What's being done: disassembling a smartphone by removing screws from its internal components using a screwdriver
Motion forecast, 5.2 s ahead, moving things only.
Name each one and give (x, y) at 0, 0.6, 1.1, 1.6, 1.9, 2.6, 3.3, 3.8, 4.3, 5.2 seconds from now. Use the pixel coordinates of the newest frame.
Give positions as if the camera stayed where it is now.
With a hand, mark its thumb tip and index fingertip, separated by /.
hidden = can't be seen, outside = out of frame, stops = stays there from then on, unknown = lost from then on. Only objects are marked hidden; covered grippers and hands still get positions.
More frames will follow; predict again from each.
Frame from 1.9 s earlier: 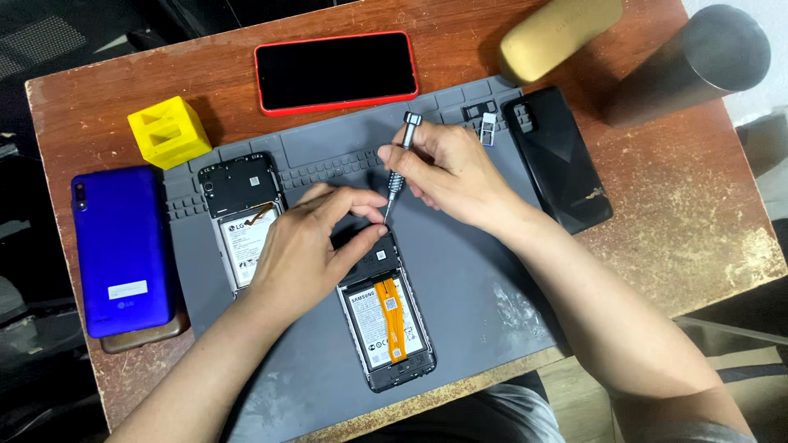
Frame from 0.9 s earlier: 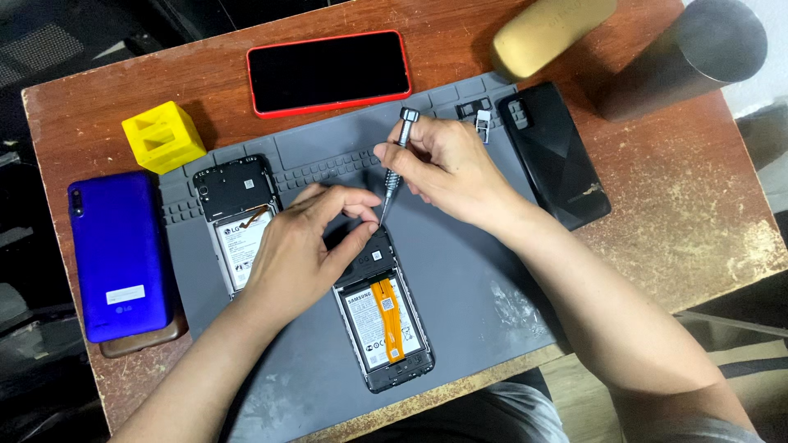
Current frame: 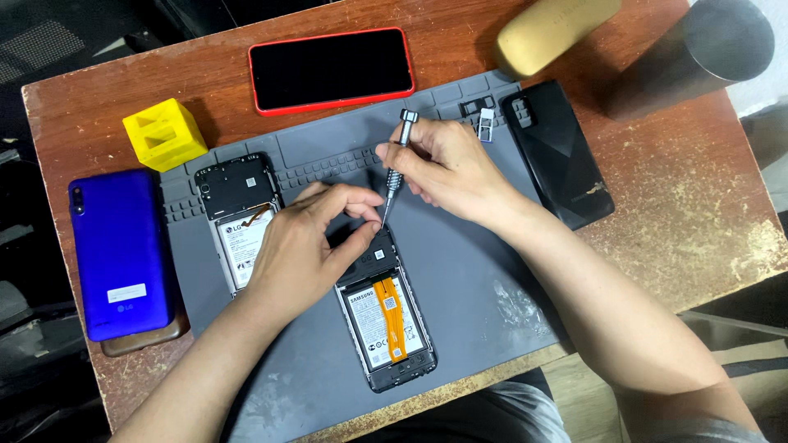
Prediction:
silver precision screwdriver: (396, 166) (398, 166) (398, 166) (392, 167) (385, 197) (393, 196) (395, 201) (410, 212) (380, 205) (387, 208)
left hand: (374, 225)/(375, 212) (377, 225)/(376, 216) (374, 225)/(377, 212) (371, 221)/(371, 214) (380, 217)/(373, 193) (385, 218)/(374, 172) (388, 225)/(377, 188) (377, 227)/(380, 184) (401, 252)/(380, 192) (379, 236)/(374, 186)
right hand: (384, 148)/(392, 172) (383, 147)/(393, 172) (383, 149)/(393, 171) (372, 170)/(381, 169) (360, 218)/(377, 198) (362, 220)/(374, 209) (360, 228)/(378, 207) (369, 224)/(363, 204) (361, 239)/(368, 199) (363, 245)/(360, 205)

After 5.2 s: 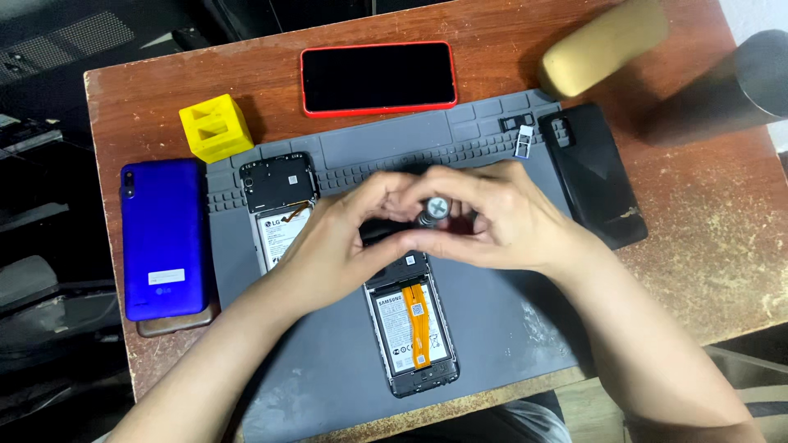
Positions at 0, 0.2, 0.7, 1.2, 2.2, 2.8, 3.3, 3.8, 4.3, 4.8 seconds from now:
silver precision screwdriver: (431, 215) (434, 214) (417, 211) (441, 212) (424, 207) (428, 172) (419, 173) (439, 184) (433, 193) (432, 194)
left hand: (417, 242)/(417, 193) (422, 237)/(419, 196) (423, 250)/(417, 188) (418, 237)/(419, 197) (409, 234)/(424, 191) (330, 166)/(339, 140) (343, 188)/(365, 169) (380, 220)/(398, 213) (393, 226)/(401, 218) (394, 227)/(400, 218)
right hand: (405, 249)/(405, 210) (403, 242)/(429, 215) (407, 237)/(437, 223) (403, 243)/(423, 217) (412, 238)/(412, 204) (408, 183)/(413, 176) (404, 181)/(401, 164) (421, 185)/(425, 188) (417, 203)/(421, 203) (417, 200)/(422, 202)

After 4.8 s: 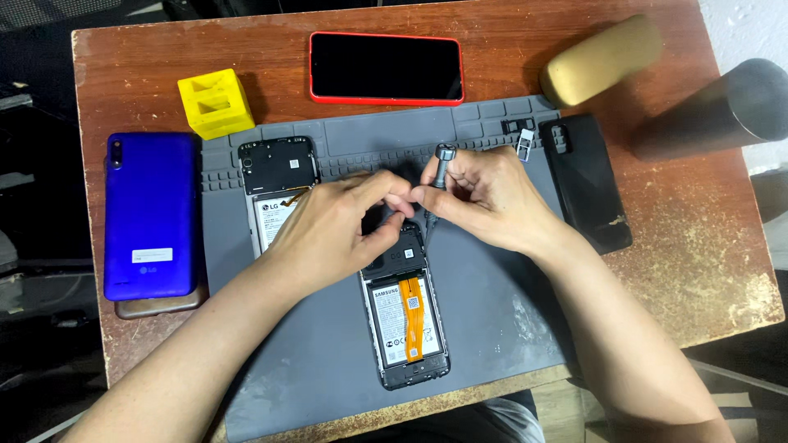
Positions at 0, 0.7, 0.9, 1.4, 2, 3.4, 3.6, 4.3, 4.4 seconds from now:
silver precision screwdriver: (438, 186) (436, 185) (437, 183) (440, 183) (478, 218) stops
left hand: (399, 216)/(405, 208) (398, 220)/(407, 208) (399, 224)/(405, 207) (401, 228)/(407, 215) (408, 236)/(410, 223) (424, 257)/(424, 246) (425, 254)/(426, 245) stops
right hand: (423, 191)/(427, 194) (422, 192)/(427, 196) (423, 190)/(430, 195) (424, 174)/(427, 184) (479, 200)/(472, 212) (485, 201)/(474, 216) stops

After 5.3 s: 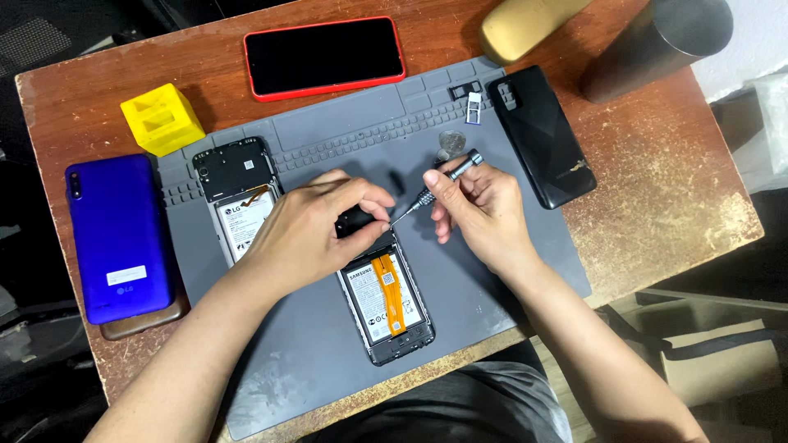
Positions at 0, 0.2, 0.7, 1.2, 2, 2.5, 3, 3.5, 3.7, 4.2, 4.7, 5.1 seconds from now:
left hand: (385, 226)/(385, 216) (385, 227)/(385, 217) (388, 227)/(388, 217) (386, 226)/(390, 214) (384, 224)/(388, 213) (386, 224)/(387, 211) (388, 226)/(389, 213) (386, 226)/(389, 211) (388, 225)/(391, 210) (386, 222)/(397, 207) (383, 219)/(393, 214) (384, 221)/(393, 214)
right hand: (429, 175)/(429, 188) (427, 176)/(428, 189) (429, 172)/(428, 188) (432, 173)/(431, 189) (430, 176)/(431, 191) (429, 175)/(429, 192) (428, 174)/(428, 192) (434, 174)/(433, 189) (432, 176)/(432, 189) (441, 178)/(442, 186) stops

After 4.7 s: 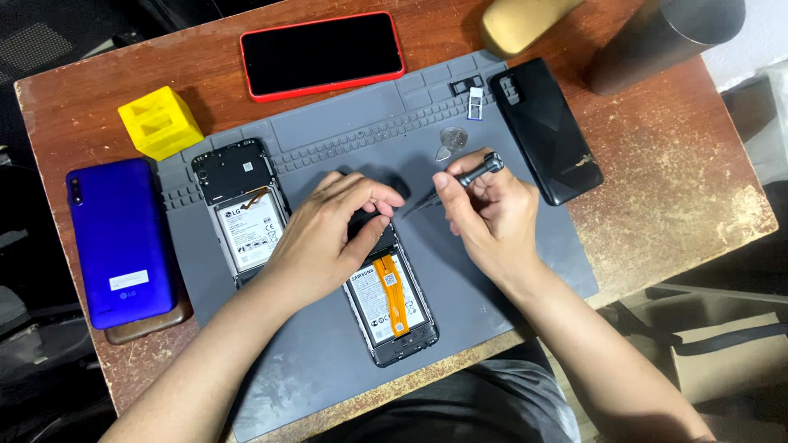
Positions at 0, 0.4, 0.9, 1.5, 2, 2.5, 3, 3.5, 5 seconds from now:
silver precision screwdriver: (452, 187) (451, 187) (451, 187) (440, 186) (438, 187) (439, 187) (439, 187) (441, 188) (442, 207)
right hand: (444, 177)/(449, 183) (443, 177)/(448, 183) (443, 175)/(445, 180) (439, 175)/(431, 183) (438, 174)/(431, 183) (441, 175)/(429, 182) (443, 178)/(430, 183) (444, 179)/(431, 183) (428, 203)/(423, 202)

